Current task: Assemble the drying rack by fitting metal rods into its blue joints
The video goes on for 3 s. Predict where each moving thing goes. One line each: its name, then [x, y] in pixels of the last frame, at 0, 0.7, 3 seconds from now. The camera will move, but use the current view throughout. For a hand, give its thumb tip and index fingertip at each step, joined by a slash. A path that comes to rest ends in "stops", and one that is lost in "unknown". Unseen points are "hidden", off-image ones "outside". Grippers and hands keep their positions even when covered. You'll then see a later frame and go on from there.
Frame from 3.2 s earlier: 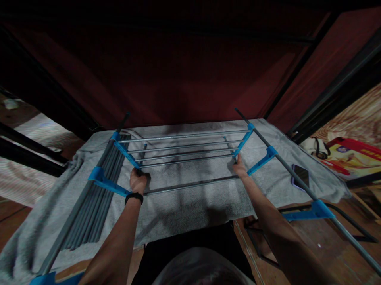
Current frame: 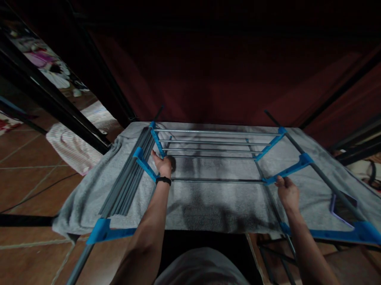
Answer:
left hand: [165, 158]/[154, 149] [164, 145]/[151, 134] [172, 157]/[163, 151]
right hand: [279, 178]/[277, 182] [261, 161]/[270, 150] [247, 165]/[247, 164]

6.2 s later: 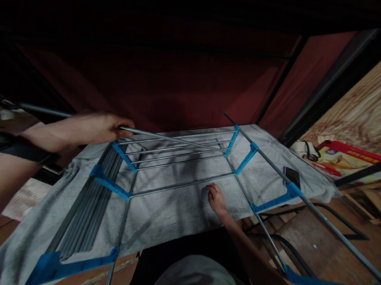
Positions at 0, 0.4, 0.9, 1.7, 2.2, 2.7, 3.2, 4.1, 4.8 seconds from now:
metal rod: [145, 139] [185, 142] [189, 167] [198, 190] [197, 187] [195, 187] [195, 187] [195, 186] [184, 182]
right hand: [211, 194]/[204, 189] [211, 194]/[205, 190] [211, 194]/[205, 190] [219, 191]/[219, 188] [224, 184]/[223, 183] [222, 184]/[220, 183] [221, 184]/[221, 184] [221, 184]/[221, 184] [220, 175]/[219, 178]

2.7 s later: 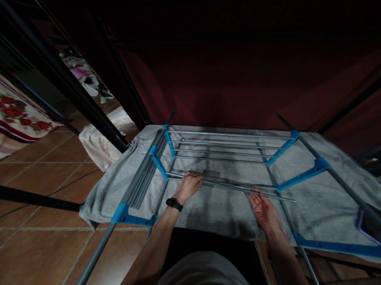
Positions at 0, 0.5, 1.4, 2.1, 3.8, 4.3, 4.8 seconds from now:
metal rod: [228, 187] [228, 187] [228, 186] [219, 179] [215, 176] stops
left hand: [202, 182]/[202, 183] [200, 182]/[201, 182] [200, 182]/[201, 181] [225, 178]/[226, 176] [286, 187]/[282, 184] stops
right hand: [259, 193]/[257, 191] [259, 194]/[258, 193] [259, 193]/[258, 193] [260, 183]/[258, 185] [278, 191]/[277, 189] [281, 184]/[279, 182] [282, 184]/[279, 183]

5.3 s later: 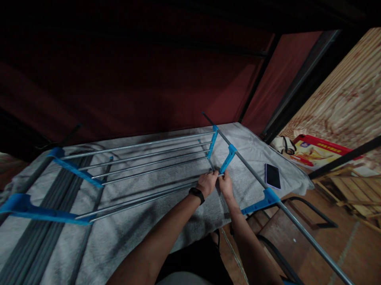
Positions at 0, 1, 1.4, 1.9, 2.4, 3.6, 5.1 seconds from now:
metal rod: [160, 192] [171, 193] [174, 193] [174, 194] [176, 193] [169, 211] [176, 211]
left hand: [215, 178]/[217, 176] [184, 193]/[187, 187] [146, 200]/[145, 201] [133, 208]/[133, 204] [86, 219]/[85, 215] [115, 238]/[108, 249] [92, 229]/[85, 224]
right hand: [220, 176]/[220, 172] [211, 181]/[212, 183] [213, 182]/[215, 182] [206, 182]/[208, 183] [208, 178]/[211, 186] [204, 194]/[208, 194] [178, 196]/[174, 194]

